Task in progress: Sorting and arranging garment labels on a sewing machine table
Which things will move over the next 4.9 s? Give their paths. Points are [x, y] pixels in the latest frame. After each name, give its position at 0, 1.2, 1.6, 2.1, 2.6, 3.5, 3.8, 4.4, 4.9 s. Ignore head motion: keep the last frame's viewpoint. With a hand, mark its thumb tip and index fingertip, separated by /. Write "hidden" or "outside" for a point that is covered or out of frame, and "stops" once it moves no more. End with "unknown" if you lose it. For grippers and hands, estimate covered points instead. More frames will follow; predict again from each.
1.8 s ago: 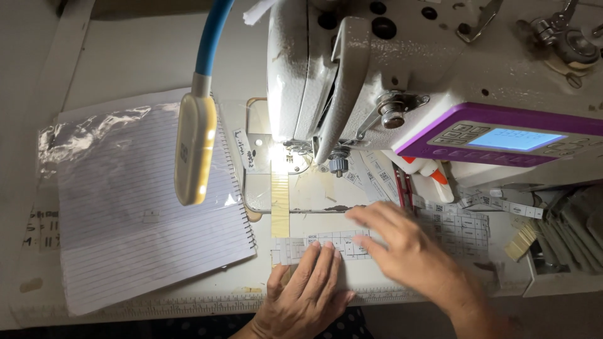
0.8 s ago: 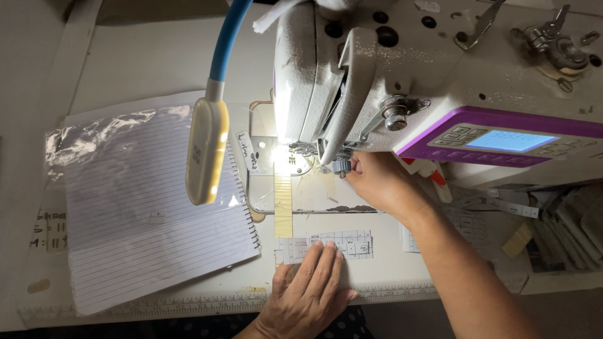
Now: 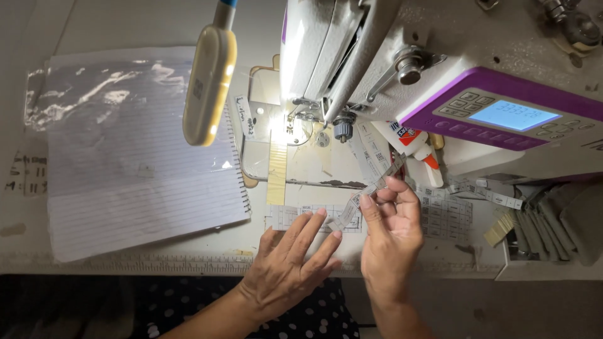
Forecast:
white printed label strip: [366, 193] [345, 213] [358, 216] [354, 212] [359, 210] [462, 186] [462, 175] [487, 181] [487, 181]
left hand: [341, 260]/[338, 234] [334, 259]/[326, 220] [333, 260]/[325, 220] [332, 255]/[325, 218] [332, 252]/[326, 215] [335, 251]/[328, 216] [335, 248]/[329, 214] [343, 253]/[336, 218] [339, 257]/[334, 224]
right hand: [365, 201]/[389, 182] [368, 217]/[408, 198] [393, 215]/[437, 196] [407, 215]/[420, 202] [407, 213]/[417, 203] [512, 199]/[525, 190] [512, 189]/[516, 173] [374, 187]/[383, 169] [370, 186]/[372, 171]

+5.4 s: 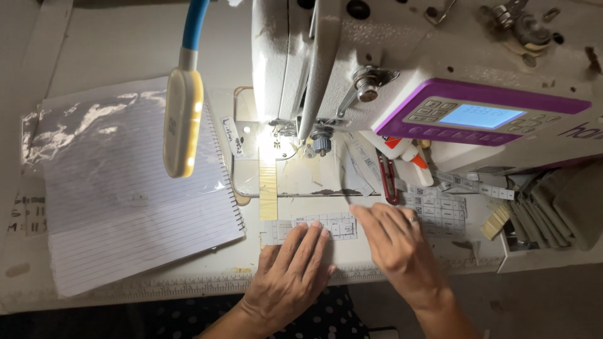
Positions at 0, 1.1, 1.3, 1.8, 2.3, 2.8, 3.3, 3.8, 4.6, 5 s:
white printed label strip: [343, 174] [339, 228] [315, 221] [346, 227] [384, 222] [469, 177] [469, 179] stops
left hand: [334, 265]/[327, 232] [331, 261]/[324, 231] [330, 260]/[325, 231] [332, 263]/[322, 240] stops
right hand: [366, 222]/[358, 205] [348, 237]/[343, 208] [325, 222]/[309, 204] [356, 194]/[355, 167] [412, 206]/[420, 186] [504, 187]/[521, 182] [465, 181]/[475, 177] [355, 182]/[352, 171] [350, 181]/[352, 165] [359, 172]/[358, 157]

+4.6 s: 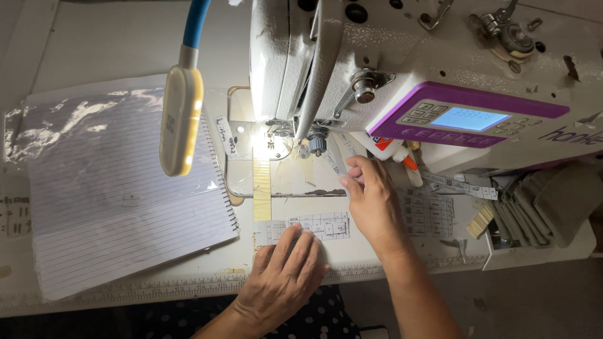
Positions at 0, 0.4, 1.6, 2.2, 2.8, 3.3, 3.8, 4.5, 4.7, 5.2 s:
white printed label strip: [347, 155] [346, 152] [341, 238] [340, 243] [337, 236] [333, 232] [328, 233] [303, 225] [307, 222] [310, 224]
left hand: [326, 266]/[317, 240] [326, 266]/[318, 241] [328, 262]/[330, 228] [326, 259]/[327, 226] [329, 261]/[319, 237] [286, 277]/[266, 248] [330, 257]/[325, 204] [274, 244]/[270, 211] [328, 280]/[329, 243] [327, 273]/[328, 244]
right hand: [346, 181]/[349, 165] [355, 172]/[354, 157] [396, 249]/[396, 227] [386, 248]/[391, 225] [389, 247]/[390, 227] [385, 252]/[387, 225] [363, 236]/[359, 215] [358, 228]/[358, 211] [355, 226]/[356, 210] [360, 194]/[364, 172]

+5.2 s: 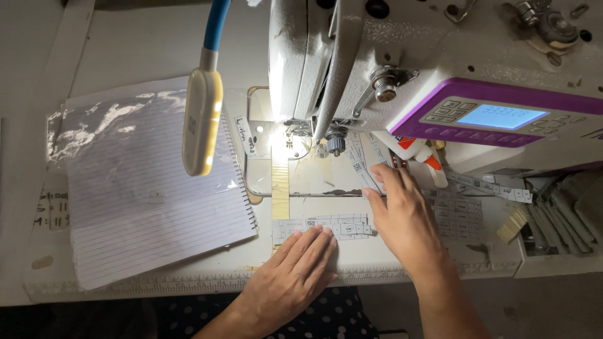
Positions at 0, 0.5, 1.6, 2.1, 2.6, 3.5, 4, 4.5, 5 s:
white printed label strip: [358, 167] [355, 167] [346, 229] [335, 227] [369, 222] [475, 179] [487, 189] stops
left hand: [335, 271]/[336, 243] [337, 273]/[337, 241] [335, 234]/[330, 254] [327, 233]/[314, 256] [326, 237]/[330, 226] [323, 266]/[323, 235] [326, 268]/[327, 240] [326, 269]/[328, 240] [330, 266]/[329, 236]
right hand: [369, 194]/[373, 171] [365, 190]/[370, 168] [383, 217]/[382, 187] [370, 220]/[378, 196] [417, 213]/[425, 194] [509, 184]/[519, 176] [356, 190]/[364, 173] [358, 189]/[366, 176] [368, 178]/[370, 167]

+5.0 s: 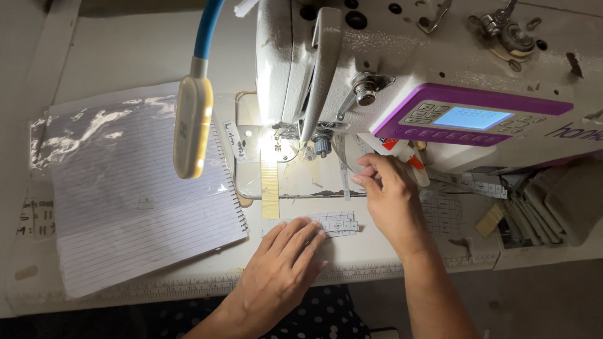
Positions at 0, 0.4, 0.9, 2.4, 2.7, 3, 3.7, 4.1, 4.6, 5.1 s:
white printed label strip: [347, 163] [343, 179] [331, 199] [446, 180] [453, 183] [464, 190] stops
white printed label strip: [344, 174] [344, 174] [344, 174] [344, 174] [344, 174] [344, 174] [343, 180] [359, 210] [367, 213] [369, 211]
left hand: [325, 261]/[323, 233] [329, 227]/[322, 197] [319, 194]/[304, 155] [323, 266]/[329, 248] [320, 264]/[331, 243] [326, 260]/[334, 237] [339, 218]/[343, 199] [360, 186]/[351, 187] [361, 205]/[360, 209] [359, 216]/[358, 207]
right hand: [359, 176]/[361, 166] [363, 203]/[364, 188] [364, 227]/[361, 207] [461, 184]/[453, 177] [437, 178]/[438, 177] [351, 199]/[356, 180] [362, 201]/[355, 188] [363, 202]/[364, 197] [372, 193]/[378, 181] [386, 206]/[396, 188]

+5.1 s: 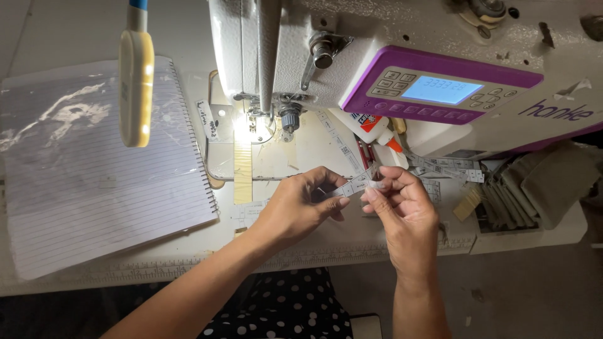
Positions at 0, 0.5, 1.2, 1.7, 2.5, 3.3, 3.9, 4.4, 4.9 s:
white printed label strip: [349, 188] [345, 195] [349, 193] [354, 202] [460, 166] stops
white printed label strip: [342, 146] [342, 146] [342, 146] [342, 146] [342, 146] [344, 147] [323, 159] [368, 205] [396, 197]
left hand: [344, 201]/[344, 192] [348, 206]/[345, 195] [346, 208]/[344, 198] [346, 215]/[346, 206] [314, 249]/[328, 222] [324, 260]/[322, 221] [317, 202]/[314, 178] [353, 225]/[345, 240] [358, 199]/[363, 187]
right hand: [372, 190]/[383, 172] [365, 204]/[373, 185] [355, 205]/[380, 175] [374, 200]/[387, 172] [474, 168]/[496, 154] [347, 166]/[354, 154] [336, 189]/[342, 180] [382, 214]/[394, 184] [423, 200]/[437, 185]

